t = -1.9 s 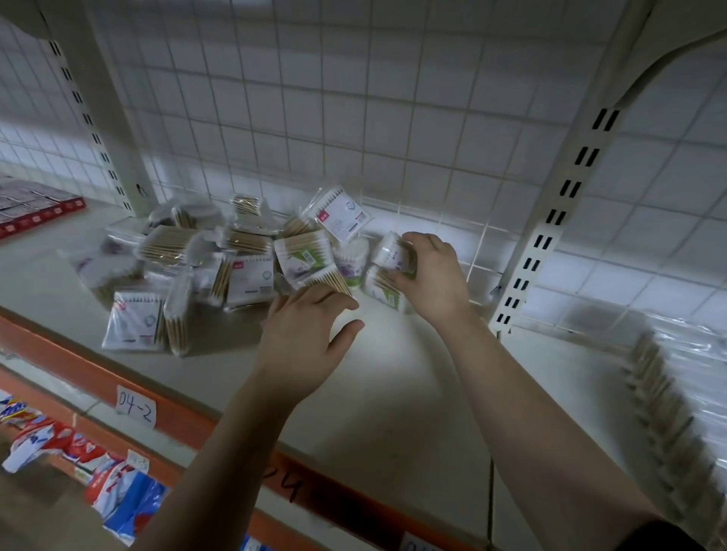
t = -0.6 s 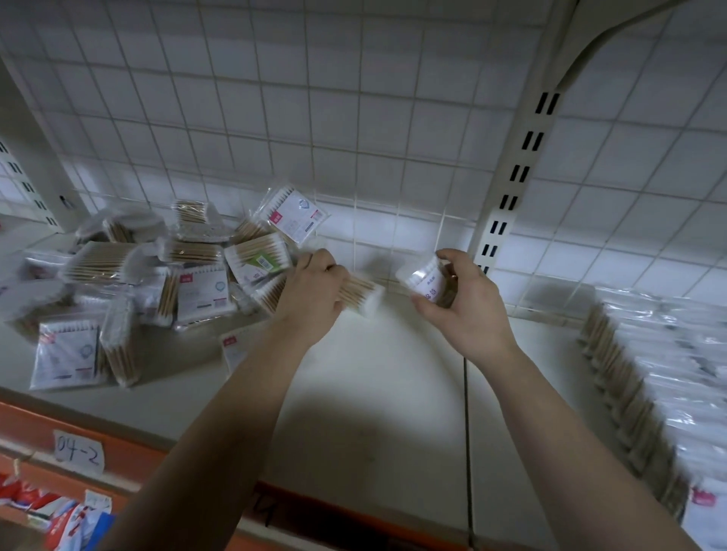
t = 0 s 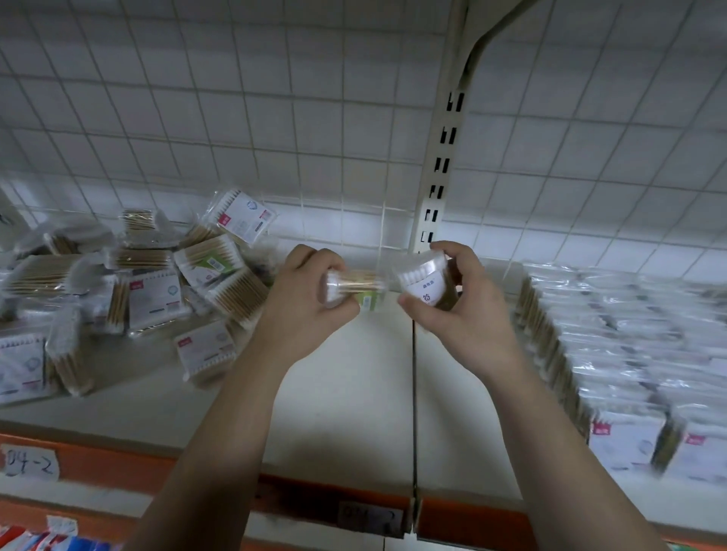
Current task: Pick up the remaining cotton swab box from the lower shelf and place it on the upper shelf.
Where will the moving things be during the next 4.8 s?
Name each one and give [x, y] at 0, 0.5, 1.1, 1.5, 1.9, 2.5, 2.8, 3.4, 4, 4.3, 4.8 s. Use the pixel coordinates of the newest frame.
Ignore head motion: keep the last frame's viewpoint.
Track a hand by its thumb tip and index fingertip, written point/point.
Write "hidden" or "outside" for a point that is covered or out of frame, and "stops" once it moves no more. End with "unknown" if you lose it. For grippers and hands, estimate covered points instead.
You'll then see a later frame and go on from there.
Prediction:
heart-shaped cotton swab box: [425, 281] [597, 290] outside outside outside outside outside hidden hidden hidden hidden
heart-shaped cotton swab box: [353, 287] [476, 305] outside outside outside outside outside outside outside outside outside
left hand: [358, 304]/[349, 276] [509, 299]/[482, 262] outside outside outside outside outside outside outside outside outside
right hand: [402, 297]/[427, 248] [586, 308]/[631, 244] outside outside outside outside outside outside outside outside outside

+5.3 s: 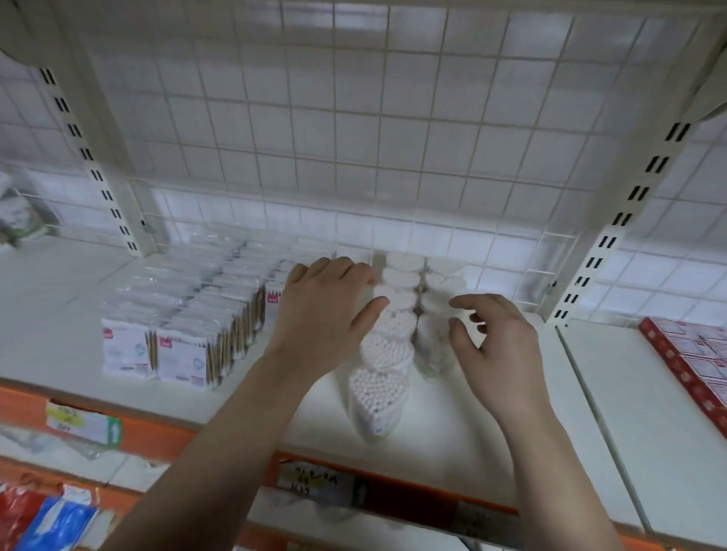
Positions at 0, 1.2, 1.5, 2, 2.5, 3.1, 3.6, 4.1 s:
left hand: [376, 297]/[361, 286] outside outside outside outside outside outside outside
right hand: [451, 320]/[443, 300] outside outside outside outside outside outside outside

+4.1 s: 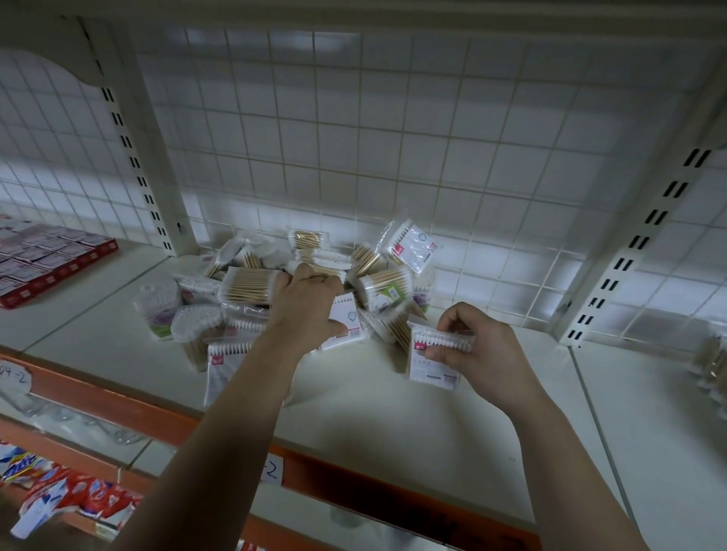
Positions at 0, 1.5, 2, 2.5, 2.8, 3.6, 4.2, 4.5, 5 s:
flat cotton swab packet: [437, 357] outside outside outside outside outside hidden hidden hidden
flat cotton swab packet: [340, 320] outside outside outside outside outside outside outside outside
left hand: [349, 329]/[339, 289] outside outside outside outside outside outside outside outside
right hand: [427, 354]/[447, 338] outside outside outside outside outside outside outside outside

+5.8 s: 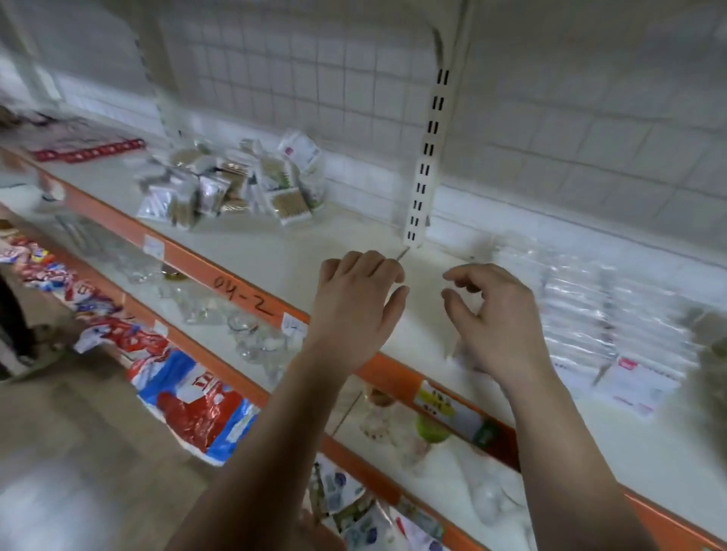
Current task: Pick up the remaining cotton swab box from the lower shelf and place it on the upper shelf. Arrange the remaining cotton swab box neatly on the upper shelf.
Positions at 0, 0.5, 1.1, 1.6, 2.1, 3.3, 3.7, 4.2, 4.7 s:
flat cotton swab packet: [184, 202] [184, 202] [184, 202] [181, 203] [192, 208] [250, 241] [339, 343] [531, 529] [641, 460]
flat cotton swab packet: [157, 204] [157, 204] [157, 204] [162, 211] [163, 212] [212, 222] [284, 282] [428, 402] [545, 336]
left hand: [401, 287]/[395, 284] [175, 248]/[184, 246] [147, 198]/[156, 199] [137, 191]/[142, 187] [139, 189]/[150, 184] [196, 207]/[212, 200] [265, 265]/[295, 261] [421, 386]/[445, 368] [550, 310]/[561, 292]
right hand: [447, 293]/[441, 278] [239, 252]/[237, 239] [199, 199]/[198, 192] [163, 188]/[168, 186] [174, 194]/[175, 189] [228, 227]/[245, 214] [318, 331]/[338, 317] [525, 528]/[543, 507] [646, 446]/[664, 426]

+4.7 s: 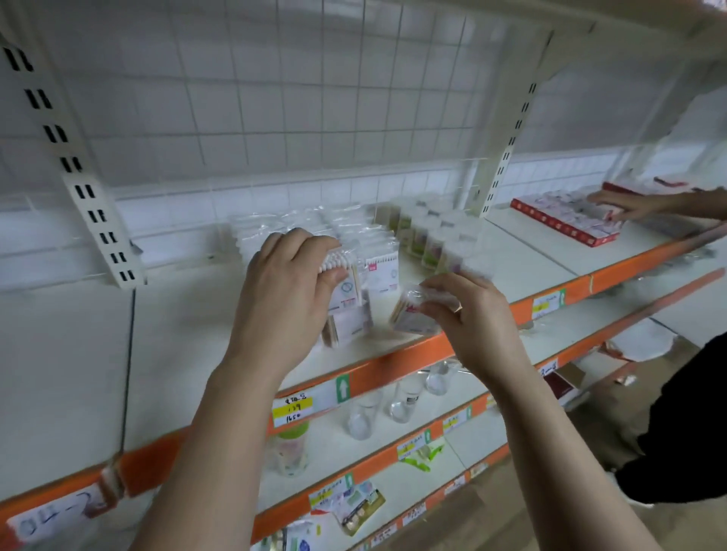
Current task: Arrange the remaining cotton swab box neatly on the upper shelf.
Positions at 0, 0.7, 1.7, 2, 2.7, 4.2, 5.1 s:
flat cotton swab packet: [421, 311] [384, 278] hidden hidden hidden hidden hidden
flat cotton swab packet: [342, 281] [313, 238] [403, 289] [401, 292] [387, 289] stops
left hand: [338, 260]/[329, 242] [312, 222]/[304, 211] [411, 284]/[401, 271] [408, 290]/[400, 271] [371, 308]/[352, 270] [119, 414]/[115, 422] outside
right hand: [422, 302]/[421, 285] [382, 273]/[373, 259] [439, 240]/[430, 230] [436, 244]/[427, 233] [427, 248]/[418, 237] [242, 338]/[222, 330] outside

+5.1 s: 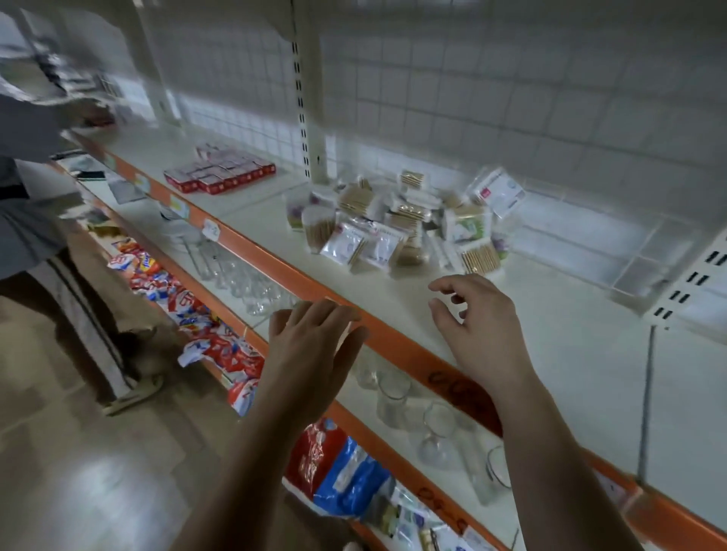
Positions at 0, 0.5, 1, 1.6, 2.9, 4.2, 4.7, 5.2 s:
flat cotton swab packet: [384, 247] [384, 247] [380, 243] [392, 250] outside outside outside outside
flat cotton swab packet: [344, 242] [344, 242] [346, 241] [355, 251] [621, 445] outside outside outside
left hand: [360, 326]/[359, 318] [338, 258]/[338, 253] [331, 256]/[336, 232] [338, 266]/[356, 229] [664, 453]/[660, 430] outside outside outside
right hand: [434, 301]/[428, 286] [392, 243]/[393, 224] [383, 251]/[390, 214] [393, 251]/[401, 232] outside outside outside outside

